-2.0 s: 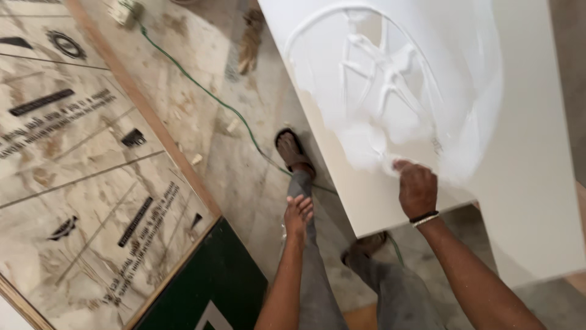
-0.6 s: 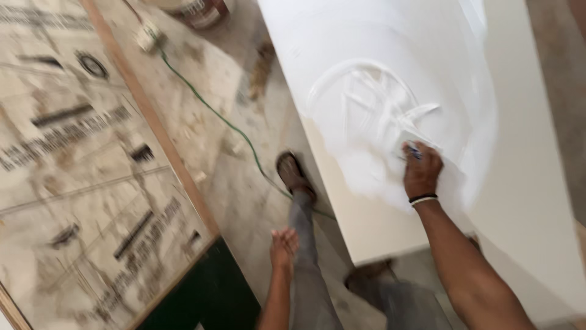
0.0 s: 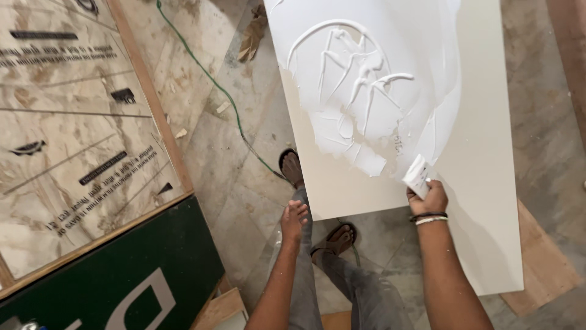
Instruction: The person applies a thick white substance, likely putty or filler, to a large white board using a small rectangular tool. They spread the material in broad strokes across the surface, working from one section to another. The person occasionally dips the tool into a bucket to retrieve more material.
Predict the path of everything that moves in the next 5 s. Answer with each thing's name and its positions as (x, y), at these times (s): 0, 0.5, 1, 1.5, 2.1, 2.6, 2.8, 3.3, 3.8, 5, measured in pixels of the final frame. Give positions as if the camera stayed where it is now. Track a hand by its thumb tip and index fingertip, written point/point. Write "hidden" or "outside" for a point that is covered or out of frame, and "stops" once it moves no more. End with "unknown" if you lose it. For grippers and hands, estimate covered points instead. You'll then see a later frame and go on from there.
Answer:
small white rectangular spreader with blue logo: (418, 176) (430, 40) (281, 65) (317, 25) (367, 159) (346, 42) (267, 109) (396, 154) hidden (315, 86)
left hand: (292, 204)/(301, 204) (312, 184)/(318, 190) (306, 183)/(314, 188) (314, 180)/(323, 186) (310, 208)/(322, 209) (304, 212)/(316, 214) (301, 215)/(314, 217) (306, 219)/(317, 222) (311, 237)/(324, 236) (319, 223)/(335, 221)
right hand: (432, 179)/(429, 173) (429, 50)/(433, 36) (299, 74)/(294, 69) (320, 37)/(318, 23) (384, 158)/(374, 152) (348, 55)/(347, 43) (286, 111)/(278, 102) (405, 153)/(402, 150) unknown

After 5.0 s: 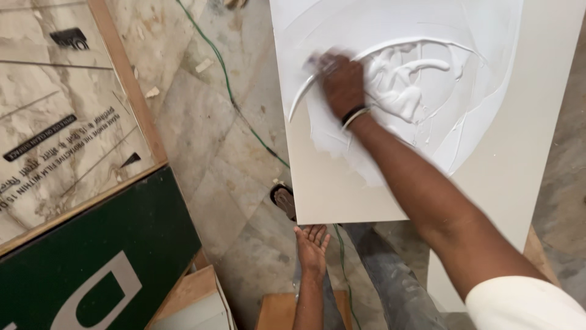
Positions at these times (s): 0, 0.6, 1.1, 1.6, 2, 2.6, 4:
small white rectangular spreader with blue logo: (316, 63) (419, 183) (404, 158) (390, 134) (395, 203) (396, 81) (482, 192)
left hand: (296, 233)/(313, 225) (292, 245)/(308, 240) (276, 231)/(295, 223) (273, 237)/(292, 234) (279, 240)/(297, 237) (293, 231)/(307, 230) (354, 222)/(355, 219)
right hand: (330, 80)/(324, 66) (441, 186)/(429, 174) (361, 82)/(361, 73) (391, 153)/(385, 143) (410, 211)/(398, 200) (408, 78)/(397, 81) (501, 207)/(498, 199)

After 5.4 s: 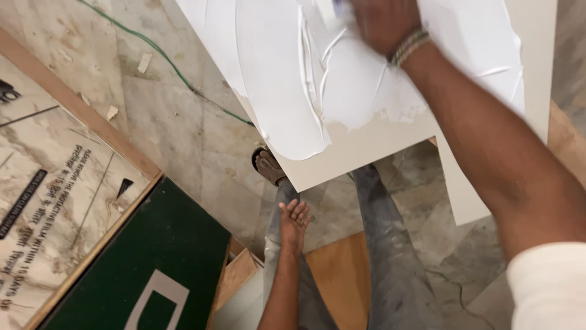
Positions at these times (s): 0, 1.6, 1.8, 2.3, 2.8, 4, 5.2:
small white rectangular spreader with blue logo: (333, 9) hidden (218, 132) (372, 118) (229, 14) hidden (247, 137)
left hand: (281, 207)/(297, 202) (263, 205)/(281, 199) (267, 207)/(284, 200) (271, 210)/(288, 203) (285, 218)/(300, 206) (270, 203)/(284, 190) (286, 224)/(300, 209)
right hand: (361, 36)/(353, 25) (236, 21)/outside (244, 125)/(225, 115) (381, 122)/(373, 113) (253, 35)/(250, 18) unknown

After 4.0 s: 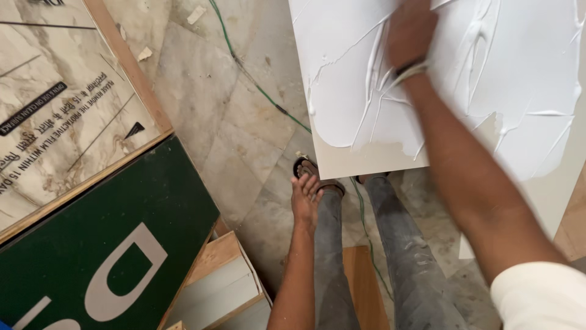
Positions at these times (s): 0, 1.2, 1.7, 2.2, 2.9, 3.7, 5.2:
small white rectangular spreader with blue logo: hidden (312, 101) (381, 207) (389, 173) (400, 126) (365, 68) (392, 158)
left hand: (293, 181)/(306, 175) (299, 209)/(314, 201) (294, 232)/(308, 225) (282, 214)/(298, 207) (283, 226)/(300, 220) (279, 191)/(296, 183) (293, 219)/(310, 214)

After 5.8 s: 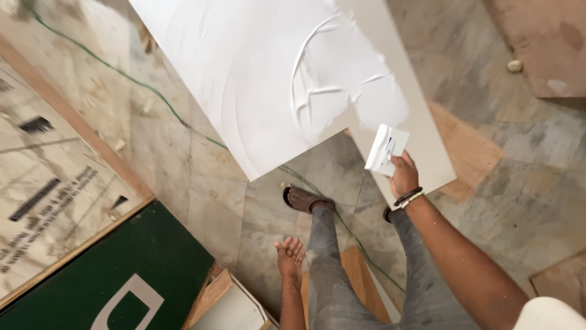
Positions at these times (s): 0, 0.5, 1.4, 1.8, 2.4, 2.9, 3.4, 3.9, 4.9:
small white rectangular spreader with blue logo: (387, 150) (488, 74) outside outside outside (256, 84) (345, 22) (324, 15) (282, 2)
left hand: (275, 243)/(290, 236) (397, 207)/(399, 197) outside (370, 281)/(374, 263) (346, 143)/(355, 147) (346, 134)/(352, 135) (348, 138)/(354, 138) (348, 137)/(357, 136) (354, 131)/(361, 129)
right hand: (391, 158)/(387, 144) (511, 68)/(486, 70) outside outside outside (269, 69)/(256, 78) (351, 4)/(344, 15) outside outside

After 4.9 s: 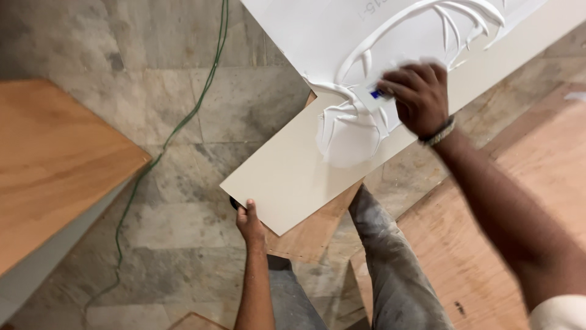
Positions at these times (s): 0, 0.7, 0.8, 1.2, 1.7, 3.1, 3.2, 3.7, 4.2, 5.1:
small white rectangular spreader with blue logo: (374, 93) outside (526, 0) (536, 64) hidden (327, 105) (278, 171) (226, 233) (283, 120) (242, 131)
left hand: (249, 201)/(255, 200) (240, 200)/(242, 204) (240, 201)/(243, 204) (244, 194)/(242, 197) (224, 223)/(225, 219) (192, 235)/(200, 230) (188, 237)/(196, 231) (164, 250)/(172, 246) (171, 255)/(180, 250) (165, 258)/(173, 254)
right hand: (387, 86)/(378, 85) outside outside (550, 76)/(540, 88) outside (316, 133)/(309, 117) (288, 181)/(280, 164) (244, 238)/(239, 229) (288, 139)/(293, 132) (250, 157)/(259, 151)

